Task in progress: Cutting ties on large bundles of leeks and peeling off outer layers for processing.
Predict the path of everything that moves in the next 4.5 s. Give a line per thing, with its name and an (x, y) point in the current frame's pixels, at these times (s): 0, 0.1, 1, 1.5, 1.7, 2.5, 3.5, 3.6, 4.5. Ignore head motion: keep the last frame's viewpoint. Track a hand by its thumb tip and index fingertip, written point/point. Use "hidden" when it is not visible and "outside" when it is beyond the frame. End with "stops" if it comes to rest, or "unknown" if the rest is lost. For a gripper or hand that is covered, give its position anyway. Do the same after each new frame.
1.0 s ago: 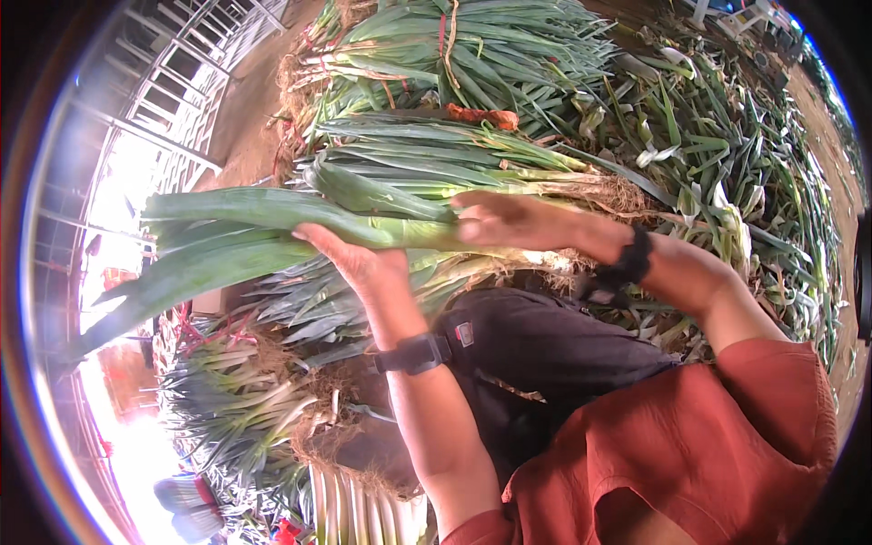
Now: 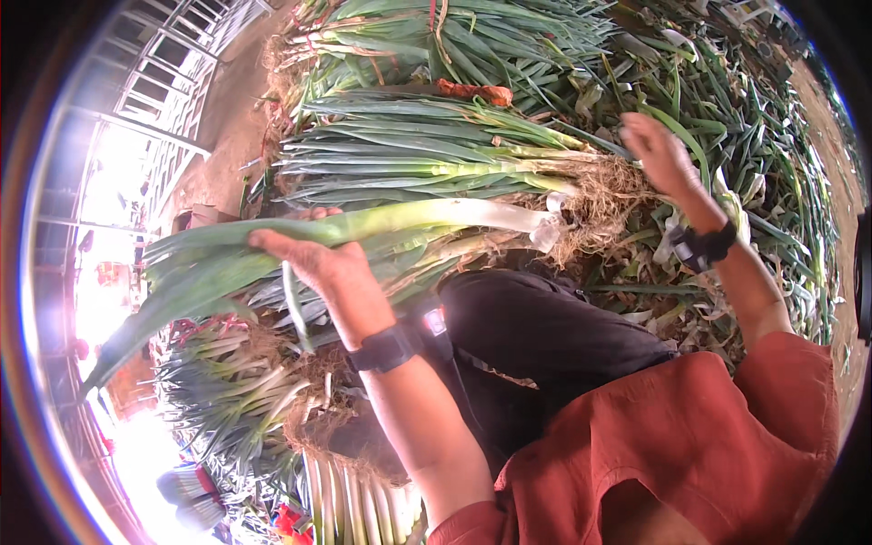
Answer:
large leek with white stalk: (375, 219) (372, 214) (391, 169) (394, 165) (356, 125) (399, 160) (342, 193) (347, 194) (305, 236)
left hand: (245, 244)/(292, 215) (258, 223)/(293, 205) (349, 164)/(347, 151) (402, 179)/(402, 166) (498, 236)/(497, 215) (401, 161)/(410, 169) (334, 165)/(336, 169) (349, 169)/(337, 173) (290, 208)/(301, 225)
right hand: (624, 132)/(626, 117) (540, 179)/(531, 145) (541, 250)/(545, 232) (542, 261)/(537, 256) (511, 232)/(516, 233) (527, 240)/(534, 228) (474, 247)/(475, 213) (472, 226)/(472, 200) (464, 252)/(479, 229)

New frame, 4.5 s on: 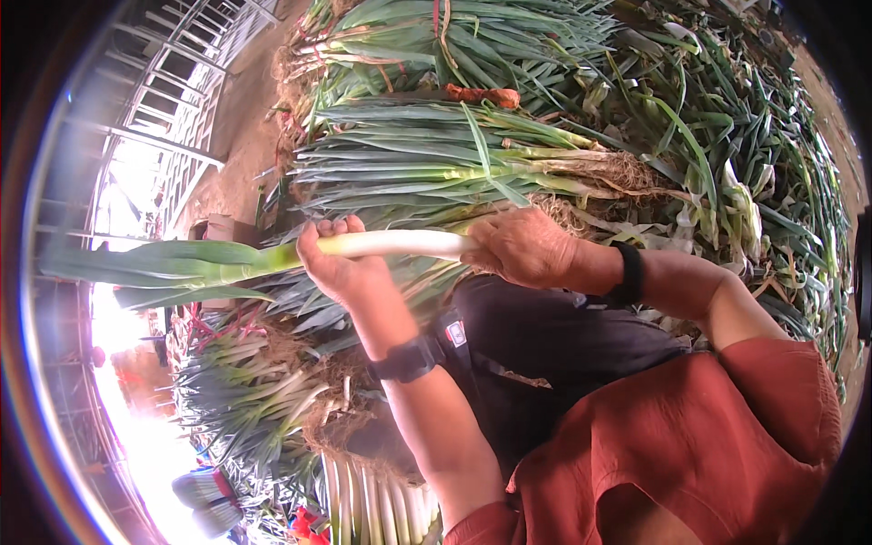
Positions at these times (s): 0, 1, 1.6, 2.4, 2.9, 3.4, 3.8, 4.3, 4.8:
large leek with white stalk: (320, 247) (316, 257) (341, 247) (363, 215) (342, 193) (342, 244) (331, 251) (308, 290) (313, 291)
thin white leek skin: hidden (448, 241) (461, 191) hidden hidden hidden hidden hidden hidden
left hand: (305, 220)/(316, 236) (292, 236)/(306, 256) (296, 235)/(326, 249) (327, 206)/(340, 208) (314, 194)/(324, 192) (332, 217)/(331, 227) (313, 222)/(315, 237) (288, 266)/(292, 282) (296, 266)/(297, 276)
right hand: (471, 256)/(486, 234) (475, 235)/(477, 239) (482, 194)/(481, 210) (487, 234)/(473, 204) (546, 222)/(534, 211) (608, 196)/(613, 186) (670, 187)/(671, 158) (606, 233)/(607, 222) (478, 247)/(452, 211)

